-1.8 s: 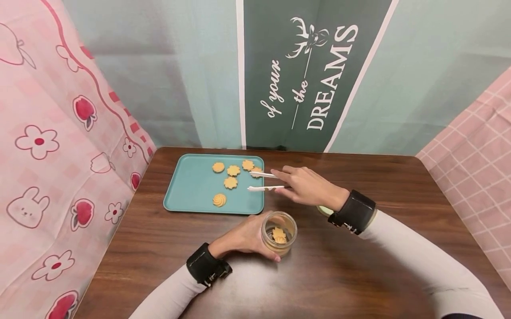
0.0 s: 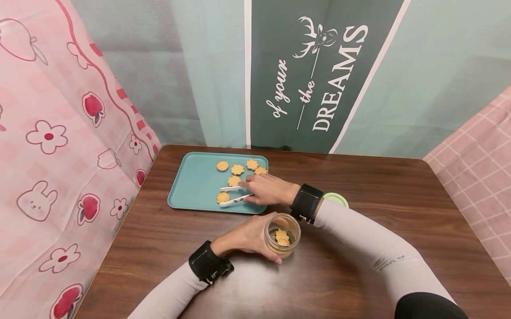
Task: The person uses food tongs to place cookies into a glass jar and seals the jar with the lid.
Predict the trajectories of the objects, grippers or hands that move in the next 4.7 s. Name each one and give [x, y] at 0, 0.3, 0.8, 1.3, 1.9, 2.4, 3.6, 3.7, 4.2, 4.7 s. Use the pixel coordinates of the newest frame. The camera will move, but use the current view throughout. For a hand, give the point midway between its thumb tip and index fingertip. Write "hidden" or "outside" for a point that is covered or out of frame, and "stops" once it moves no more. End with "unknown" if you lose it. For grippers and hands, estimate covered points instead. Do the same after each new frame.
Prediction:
white food tongs: [240, 194] [241, 194] [239, 196] [241, 194] [248, 191] [255, 188] [274, 185] [275, 185] [282, 186] [290, 189]
round swirl cookie: [223, 198] [223, 198] [223, 198] [226, 197] [232, 194] [239, 190] [255, 186] [256, 187] [262, 186] [269, 189]
right hand: [246, 195] [245, 195] [245, 197] [248, 196] [257, 194] [264, 190] [284, 189] [285, 189] [291, 189] [299, 192]

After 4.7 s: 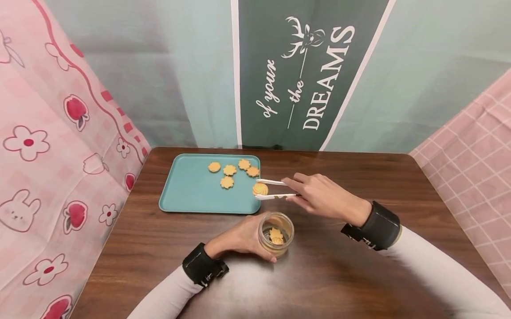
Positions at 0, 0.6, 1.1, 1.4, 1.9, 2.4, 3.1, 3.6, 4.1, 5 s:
white food tongs: [281, 190] [289, 196] [296, 203] [296, 210] [300, 222] [303, 228] [304, 224] [301, 208] [294, 191] [276, 182]
round swirl cookie: [260, 190] [267, 194] [273, 202] [272, 209] [274, 222] [278, 228] [271, 231] stops
right hand: [290, 193] [298, 199] [306, 206] [307, 213] [311, 225] [315, 232] [315, 225] [310, 209] [303, 193] [283, 183]

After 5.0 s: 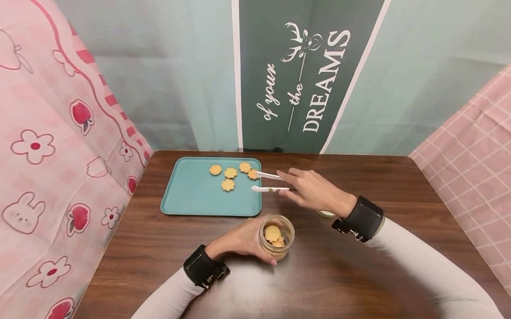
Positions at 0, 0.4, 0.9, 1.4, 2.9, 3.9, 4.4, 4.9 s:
white food tongs: [276, 183] [270, 183] [260, 182] [250, 182] [243, 186] [243, 185] [245, 185] [250, 185]
right hand: [283, 184] [276, 183] [267, 182] [256, 182] [249, 188] [251, 189] [254, 189] [258, 188]

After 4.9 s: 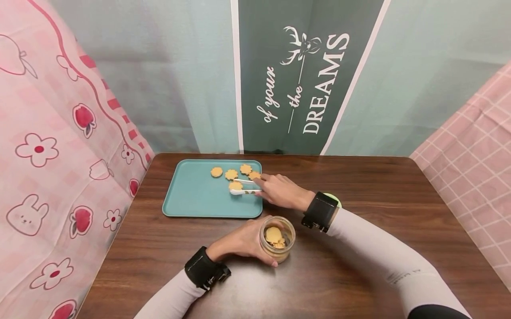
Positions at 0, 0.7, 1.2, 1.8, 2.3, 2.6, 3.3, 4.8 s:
white food tongs: [251, 187] [260, 187] [265, 187] [277, 189] [287, 192] [292, 193] [301, 206] [306, 219]
yellow flower-shaped cookie: [236, 186] [243, 186] [249, 186] [259, 188] [268, 189] [272, 191] [279, 205] [283, 238]
right hand: [259, 189] [268, 190] [274, 191] [287, 192] [298, 194] [304, 196] [312, 209] [316, 220]

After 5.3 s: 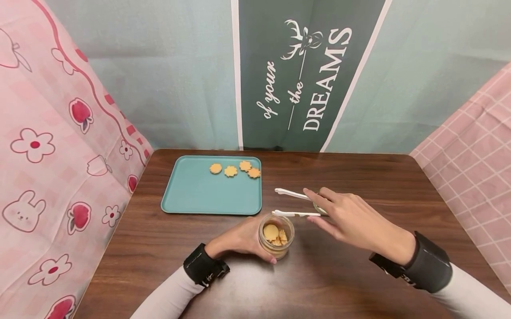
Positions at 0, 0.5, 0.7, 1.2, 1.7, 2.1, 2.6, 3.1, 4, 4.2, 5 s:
white food tongs: [302, 205] [297, 193] [293, 190] [286, 187] [280, 184] [278, 181] [273, 180] [270, 175] [267, 174] stops
right hand: [311, 206] [305, 195] [302, 192] [294, 189] [288, 186] [285, 182] [279, 181] [277, 176] [275, 178] stops

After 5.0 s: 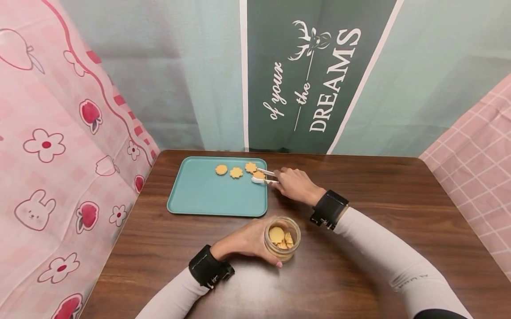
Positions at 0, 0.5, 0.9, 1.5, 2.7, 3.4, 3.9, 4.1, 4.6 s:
white food tongs: [271, 177] [271, 178] [273, 177] [277, 177] [290, 186] [300, 197] [304, 213] [305, 217] [308, 227]
golden-brown flower-shaped cookie: [259, 175] [258, 176] [261, 176] [263, 175] [273, 183] [281, 194] [283, 210] [283, 215] [285, 225]
right hand: [280, 182] [279, 182] [281, 181] [284, 180] [300, 188] [310, 199] [315, 214] [316, 220] [318, 230]

